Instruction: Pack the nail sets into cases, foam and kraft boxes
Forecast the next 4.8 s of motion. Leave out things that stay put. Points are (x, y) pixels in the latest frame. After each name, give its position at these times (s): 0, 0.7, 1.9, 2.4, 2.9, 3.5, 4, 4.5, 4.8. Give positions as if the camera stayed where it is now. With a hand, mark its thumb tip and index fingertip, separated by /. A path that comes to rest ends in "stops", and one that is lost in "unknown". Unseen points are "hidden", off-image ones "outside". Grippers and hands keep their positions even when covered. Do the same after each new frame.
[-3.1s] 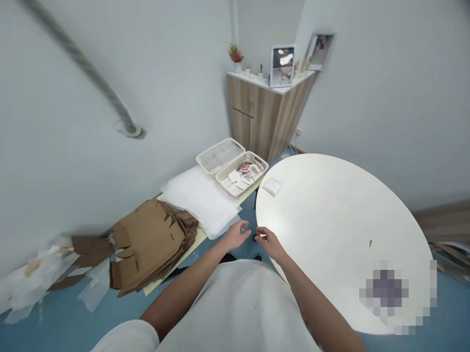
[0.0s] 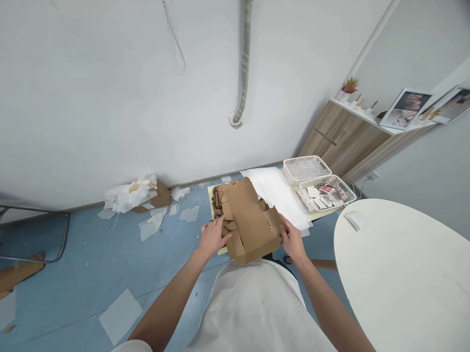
brown kraft mailer box: (251, 225) (278, 222) (452, 333) (442, 319) (426, 311) (427, 309) (426, 304) (412, 313) (401, 307)
left hand: (229, 234)/(225, 218) (247, 238)/(244, 240) (381, 281)/(377, 262) (375, 273)/(377, 256) (365, 305)/(376, 299) (367, 296)/(383, 293) (367, 303)/(391, 286) (358, 309)/(386, 296) (345, 279)/(352, 253)
right hand: (282, 226)/(279, 215) (309, 242)/(307, 234) outside outside outside (440, 335)/(431, 331) (440, 336)/(423, 331) (368, 325)/(401, 313) (364, 328)/(396, 313)

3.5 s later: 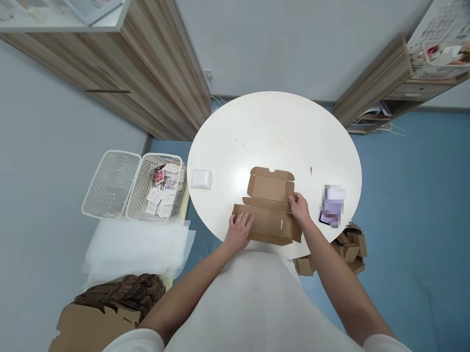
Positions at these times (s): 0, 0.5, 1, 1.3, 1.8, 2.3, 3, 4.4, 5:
brown kraft mailer box: (267, 214) (261, 215) (260, 229) (256, 230) (254, 233) (254, 235) (248, 234) (247, 226) (254, 229)
left hand: (249, 236)/(255, 218) (254, 238)/(254, 207) (253, 250)/(257, 217) (234, 242)/(221, 218) (234, 238)/(231, 232) (235, 236)/(233, 236) (230, 233)/(231, 228) (240, 252)/(237, 215) (243, 256)/(243, 216)
right hand: (290, 197)/(289, 194) (287, 207)/(283, 210) (263, 251)/(267, 221) (265, 250)/(267, 221) (256, 254)/(264, 223) (255, 257)/(263, 223) (254, 261)/(258, 225) (266, 232)/(268, 225) (271, 237)/(274, 239)

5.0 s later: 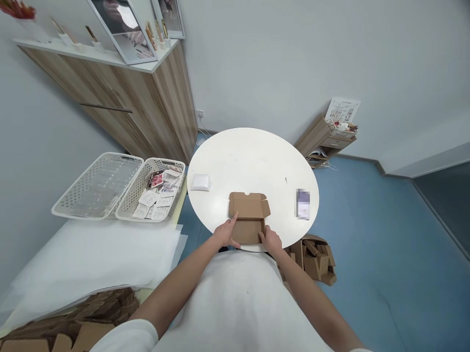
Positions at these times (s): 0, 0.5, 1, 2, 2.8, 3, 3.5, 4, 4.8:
white foam-wrapped nail case: (201, 182) (201, 182) (201, 182) (201, 182) (201, 182) (201, 182) (200, 181) (204, 183) (269, 196)
brown kraft mailer box: (248, 224) (253, 221) (261, 213) (270, 192) stops
left hand: (240, 249)/(238, 214) (243, 245)/(242, 212) (250, 228)/(239, 215) unknown
right hand: (262, 233)/(264, 235) (264, 231)/(267, 234) (274, 227)/(275, 221) (276, 213)/(280, 202) (263, 231)/(263, 227) (241, 225)/(240, 223) (210, 189)/(216, 188) (210, 192)/(215, 191) (270, 208)/(270, 207)

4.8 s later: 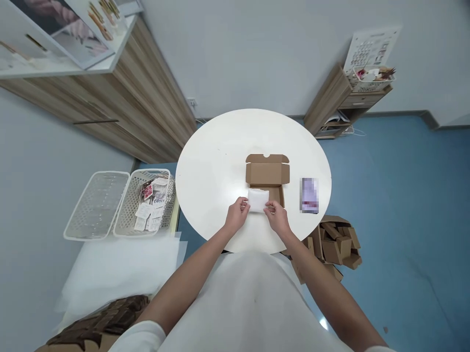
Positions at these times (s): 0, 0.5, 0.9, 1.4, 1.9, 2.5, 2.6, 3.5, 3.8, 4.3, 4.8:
white foam-wrapped nail case: (258, 200) (272, 194) (271, 195) (269, 199) (272, 195) (272, 195) (272, 195) hidden hidden hidden hidden
brown kraft mailer box: (267, 184) (267, 184) (266, 185) (263, 189) (265, 190) (265, 187) (264, 189) (262, 203) (262, 204) (255, 219) (249, 229)
left hand: (248, 206)/(248, 202) (264, 206)/(259, 195) (264, 214)/(262, 201) (261, 216)/(259, 205) (241, 185)/(237, 185) (234, 174)/(246, 177) (233, 176)/(246, 179) (255, 216)/(250, 205) (254, 219)/(245, 201) (244, 234)/(238, 212) (233, 227)/(233, 214)
right hand: (265, 209)/(265, 207) (276, 202)/(272, 199) (271, 207)/(266, 202) (270, 212)/(265, 205) (297, 176)/(292, 174) (295, 170)/(277, 174) (295, 173)/(278, 177) (275, 214)/(274, 203) (273, 222)/(275, 207) (267, 236)/(271, 217) (270, 225)/(265, 230)

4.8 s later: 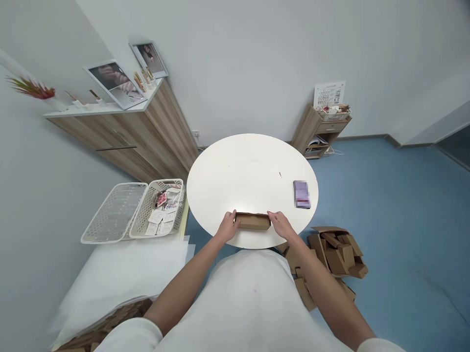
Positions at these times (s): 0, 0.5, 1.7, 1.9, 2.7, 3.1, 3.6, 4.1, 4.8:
brown kraft mailer box: (253, 221) (251, 221) (254, 226) (255, 227) (258, 231) (263, 227) (359, 254) (389, 264) hidden
left hand: (239, 220)/(238, 212) (239, 221)/(238, 212) (240, 238)/(242, 226) (245, 239)/(239, 224) (247, 235)/(241, 226) (254, 231)/(247, 220) (349, 248)/(341, 233) (378, 260)/(375, 242) (297, 230)/(290, 227)
right hand: (269, 213)/(267, 221) (268, 218)/(265, 216) (265, 241)/(271, 222) (265, 244)/(275, 224) (273, 232)/(276, 224) (277, 233)/(279, 221) (368, 268)/(385, 269) (397, 279)/(421, 288) (324, 223)/(324, 212)

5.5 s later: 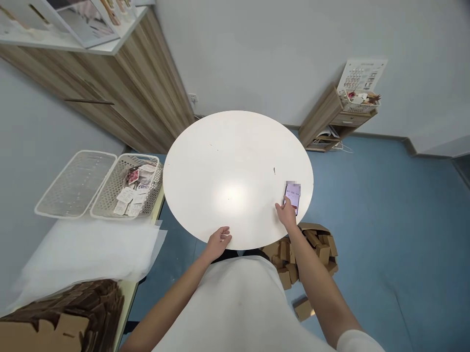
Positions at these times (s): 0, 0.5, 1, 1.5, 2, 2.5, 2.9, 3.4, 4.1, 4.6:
white card of dark press-on nails: hidden hidden hidden (119, 196) (131, 189) (130, 191) (123, 186) (121, 188) (223, 216) (238, 222)
left hand: (231, 236)/(230, 230) (194, 232)/(193, 225) (149, 226)/(148, 220) (125, 200)/(124, 195) (135, 196)/(129, 185) (135, 196)/(128, 186) (121, 190)/(124, 186) (116, 195)/(121, 195) (215, 218)/(215, 218) (229, 219)/(235, 222)
right hand: (277, 205)/(285, 197) (217, 209)/(214, 201) (175, 211)/(173, 209) (141, 198)/(142, 194) (134, 189)/(133, 190) (133, 190)/(128, 188) (128, 189)/(124, 187) (133, 198)/(134, 184) (234, 209)/(228, 207) (243, 213)/(241, 215)

